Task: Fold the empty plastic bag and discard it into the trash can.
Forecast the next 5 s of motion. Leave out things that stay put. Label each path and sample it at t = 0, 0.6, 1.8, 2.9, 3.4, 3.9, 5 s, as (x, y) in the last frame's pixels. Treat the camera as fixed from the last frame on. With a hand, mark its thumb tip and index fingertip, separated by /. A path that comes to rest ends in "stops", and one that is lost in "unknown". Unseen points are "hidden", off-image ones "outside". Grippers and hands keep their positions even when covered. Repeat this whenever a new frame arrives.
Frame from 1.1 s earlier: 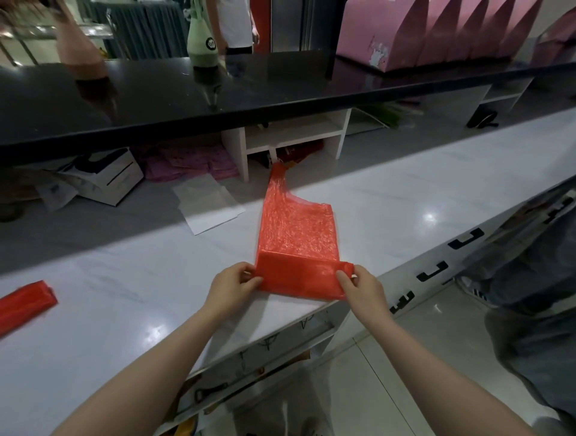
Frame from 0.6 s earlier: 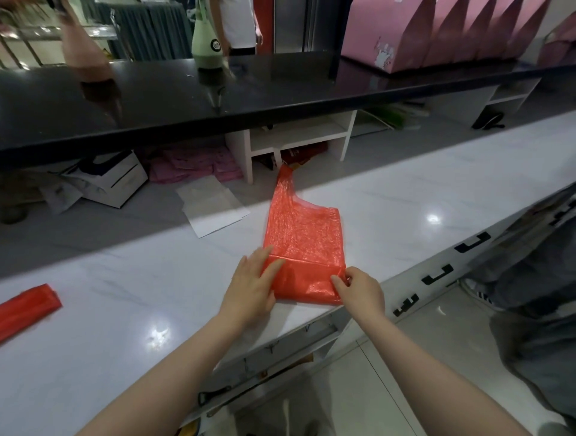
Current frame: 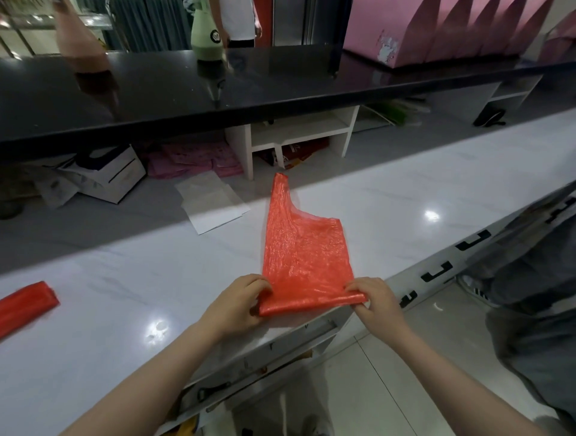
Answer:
red plastic bag: (306, 258) (302, 261) (300, 283) (305, 293) (299, 298) (271, 288) outside
left hand: (271, 313)/(274, 289) (272, 269)/(258, 248) (269, 289)/(256, 275) (266, 301)/(264, 291) (272, 311)/(269, 286) (238, 290)/(226, 279) outside
right hand: (348, 301)/(341, 295) (343, 273)/(357, 267) (341, 279)/(347, 276) (343, 284)/(346, 281) (317, 325)/(318, 284) (300, 275)/(307, 274) outside

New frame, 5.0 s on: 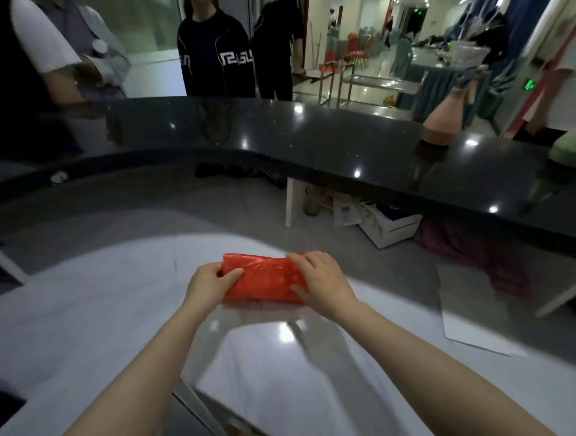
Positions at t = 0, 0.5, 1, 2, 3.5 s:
red plastic bag: (264, 278) (260, 288) (324, 300) hidden hidden
left hand: (240, 270)/(236, 279) (243, 278)/(229, 275) (293, 278)/(299, 268) unknown
right hand: (291, 285)/(289, 253) (276, 300)/(281, 270) (358, 312)/(381, 290) unknown

